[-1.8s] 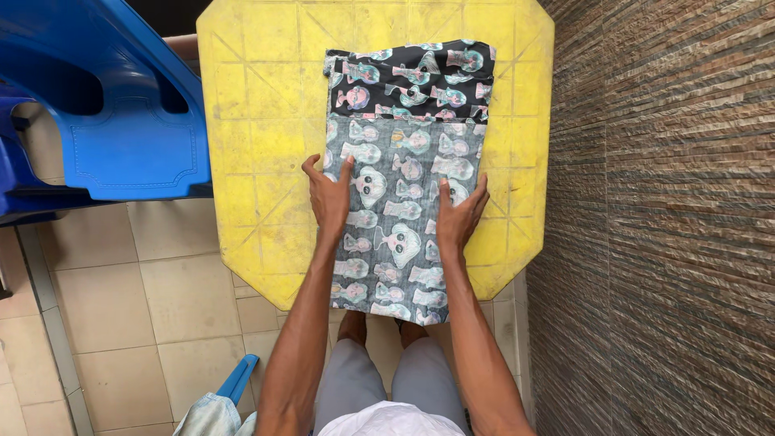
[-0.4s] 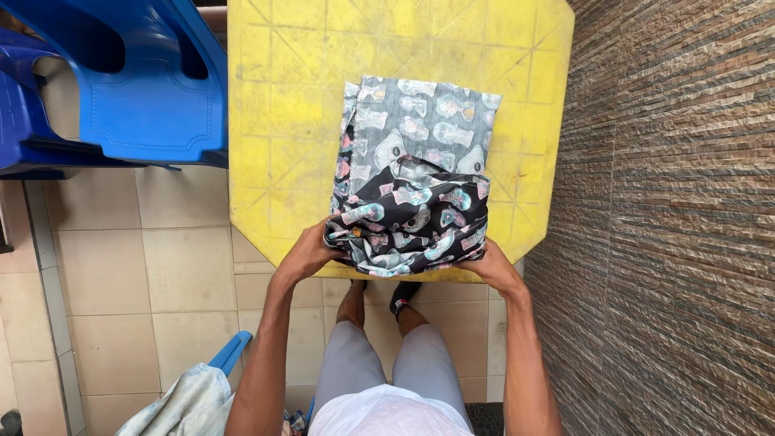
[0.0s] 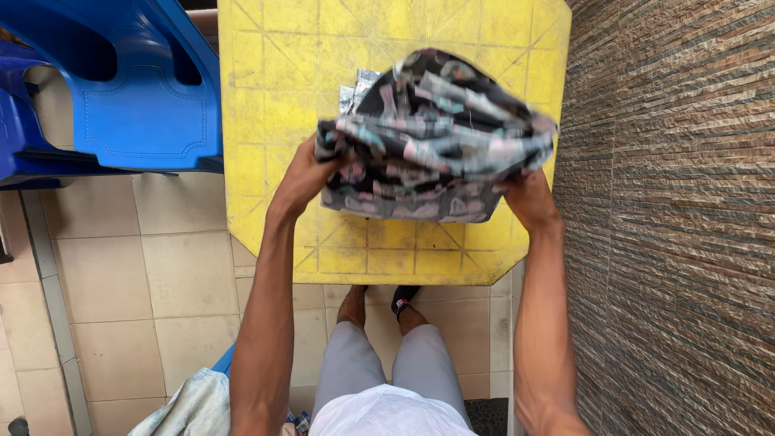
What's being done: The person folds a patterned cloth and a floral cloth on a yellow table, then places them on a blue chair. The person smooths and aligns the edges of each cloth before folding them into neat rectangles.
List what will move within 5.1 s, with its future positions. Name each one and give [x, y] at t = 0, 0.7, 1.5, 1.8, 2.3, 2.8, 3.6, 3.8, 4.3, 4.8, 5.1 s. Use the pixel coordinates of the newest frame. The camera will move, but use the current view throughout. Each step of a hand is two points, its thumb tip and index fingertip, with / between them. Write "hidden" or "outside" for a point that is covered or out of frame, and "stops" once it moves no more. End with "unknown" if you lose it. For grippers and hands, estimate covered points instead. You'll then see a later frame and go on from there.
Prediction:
black and grey cartoon-print cloth: [426, 143] [417, 137] [420, 136] [420, 124] [418, 130] [417, 143] [414, 138] [418, 156] [432, 194] [461, 258] [475, 289]
left hand: [351, 161]/[347, 146] [397, 139]/[389, 104] [422, 93]/[418, 63] [422, 137]/[422, 106] [406, 153]/[400, 122] [345, 182]/[320, 168] [344, 91]/[321, 95] [366, 142]/[347, 142] [366, 196]/[344, 163] [372, 264]/[348, 215] [379, 306]/[353, 251]
right hand: [490, 179]/[494, 149] [446, 143]/[458, 115] [442, 102]/[453, 75] [440, 141]/[445, 112] [434, 160]/[450, 133] [476, 201]/[498, 183] [487, 107]/[499, 107] [474, 159]/[488, 151] [497, 206]/[511, 173] [549, 256]/[549, 205] [572, 305]/[571, 231]

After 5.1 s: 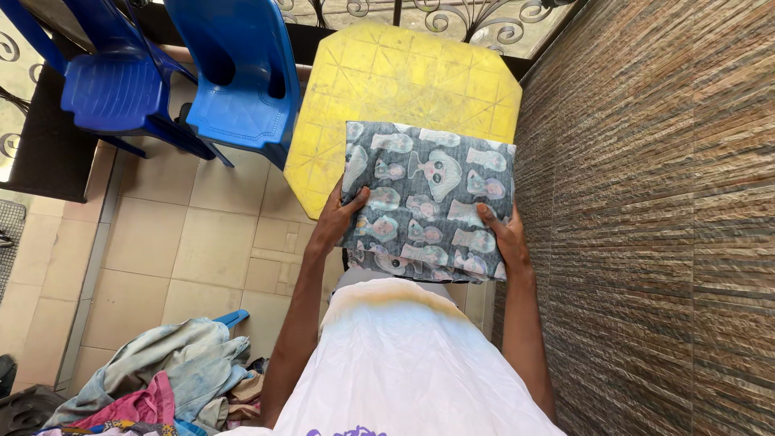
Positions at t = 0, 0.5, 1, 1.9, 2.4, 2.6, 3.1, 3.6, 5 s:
black and grey cartoon-print cloth: [427, 201] [406, 234] [192, 320] outside outside outside outside outside [39, 70]
left hand: [368, 189]/[359, 168] [345, 211]/[333, 187] [211, 292]/[196, 270] outside outside outside outside outside/[20, 85] [73, 99]/[71, 83]
right hand: [481, 207]/[493, 186] [466, 213]/[478, 185] [326, 235]/[338, 195] [99, 223]/[128, 181] [22, 158]/[60, 122] outside/[37, 96] [1, 78]/[55, 62] [96, 97]/[122, 88] [106, 101]/[113, 85]

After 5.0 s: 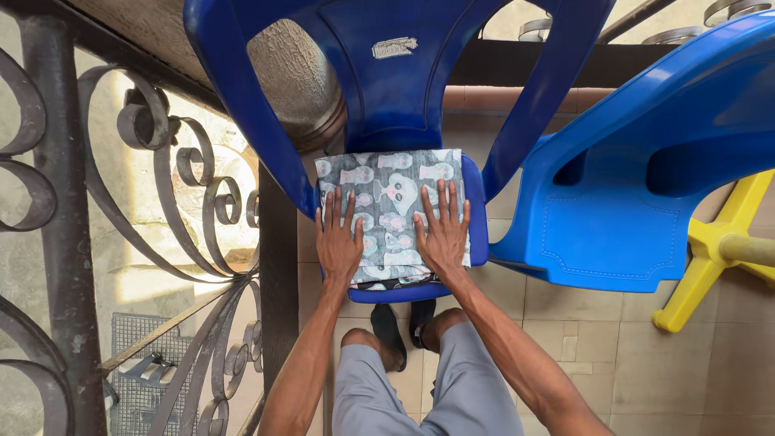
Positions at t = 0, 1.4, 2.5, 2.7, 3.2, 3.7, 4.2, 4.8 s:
black and grey cartoon-print cloth: [392, 218] [254, 154] stops
left hand: [361, 216]/[353, 189] outside outside outside outside outside outside outside
right hand: [417, 214]/[423, 184] outside outside outside outside outside outside outside

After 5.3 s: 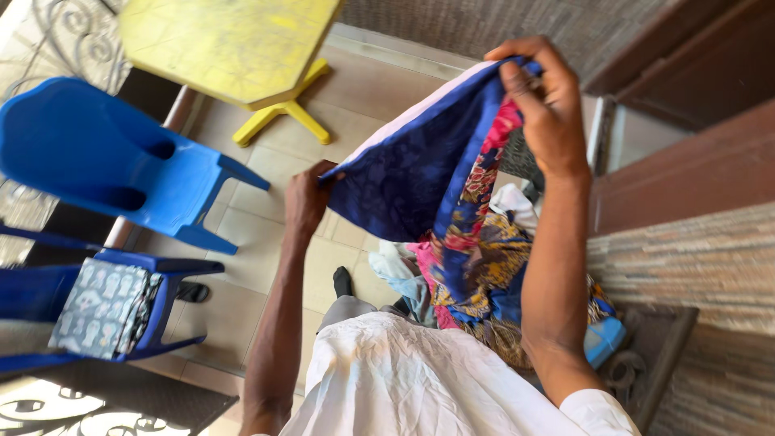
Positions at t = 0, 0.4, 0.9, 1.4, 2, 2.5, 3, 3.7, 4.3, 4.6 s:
blue and pink floral cloth: [421, 172] [345, 119] [386, 9] outside outside outside outside outside outside outside
left hand: [344, 174]/[339, 166] [253, 143]/[250, 129] [296, 55]/[295, 44] outside outside outside outside outside outside [384, 1]/[372, 13]
right hand: [501, 69]/[497, 60] [480, 37]/[483, 19] outside outside outside outside outside outside outside outside

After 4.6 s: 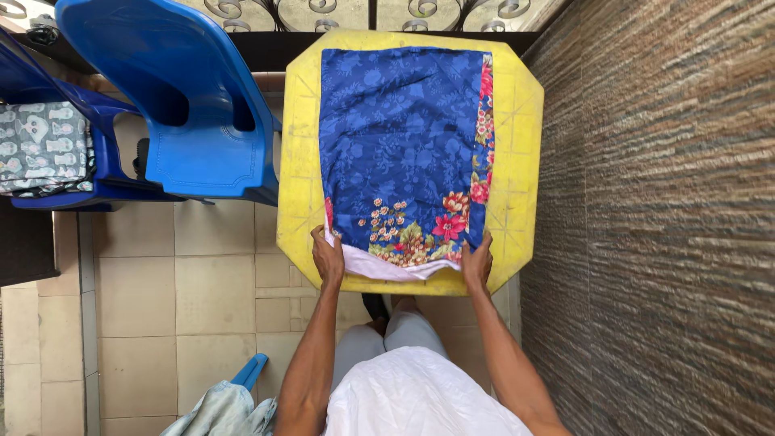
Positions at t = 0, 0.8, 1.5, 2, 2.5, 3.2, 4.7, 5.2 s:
blue and pink floral cloth: [404, 162] [401, 210] [404, 160] [405, 155] [404, 159] [404, 173] [372, 223] [401, 223]
left hand: [339, 235]/[322, 227] [324, 266]/[322, 262] [310, 125]/[323, 126] [384, 152]/[385, 126] [355, 170]/[346, 149] [321, 217]/[312, 217] [316, 271]/[298, 240] [426, 285]/[424, 246]
right hand: [464, 243]/[483, 232] [488, 278]/[493, 268] [505, 128]/[495, 128] [437, 157]/[443, 138] [457, 177]/[467, 156] [486, 224]/[495, 220] [309, 187]/[313, 152] [431, 201]/[446, 175]

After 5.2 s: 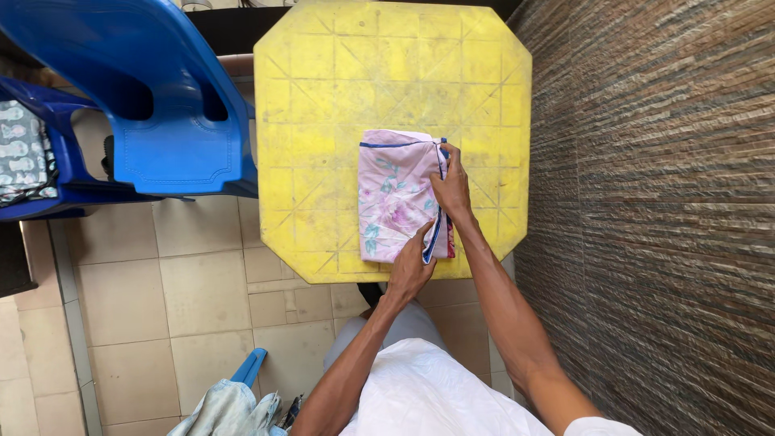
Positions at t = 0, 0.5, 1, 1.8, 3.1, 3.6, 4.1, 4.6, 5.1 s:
blue and pink floral cloth: [403, 196] [403, 193] [401, 196] [403, 186] [405, 166] [407, 168] [388, 209] [298, 395] outside
left hand: [434, 257]/[429, 217] [377, 211]/[359, 194] [372, 185]/[369, 187] [371, 218]/[365, 203] [394, 161]/[385, 137] [379, 160]/[352, 151] [347, 206]/[340, 209] [252, 433]/[271, 395] outside
right hand: [432, 172]/[445, 144] [443, 185]/[458, 178] [430, 190]/[430, 192] [430, 223]/[436, 203] [417, 160]/[424, 137] [429, 168]/[461, 153] [417, 198]/[426, 178] [312, 368]/[306, 318] outside/[198, 429]

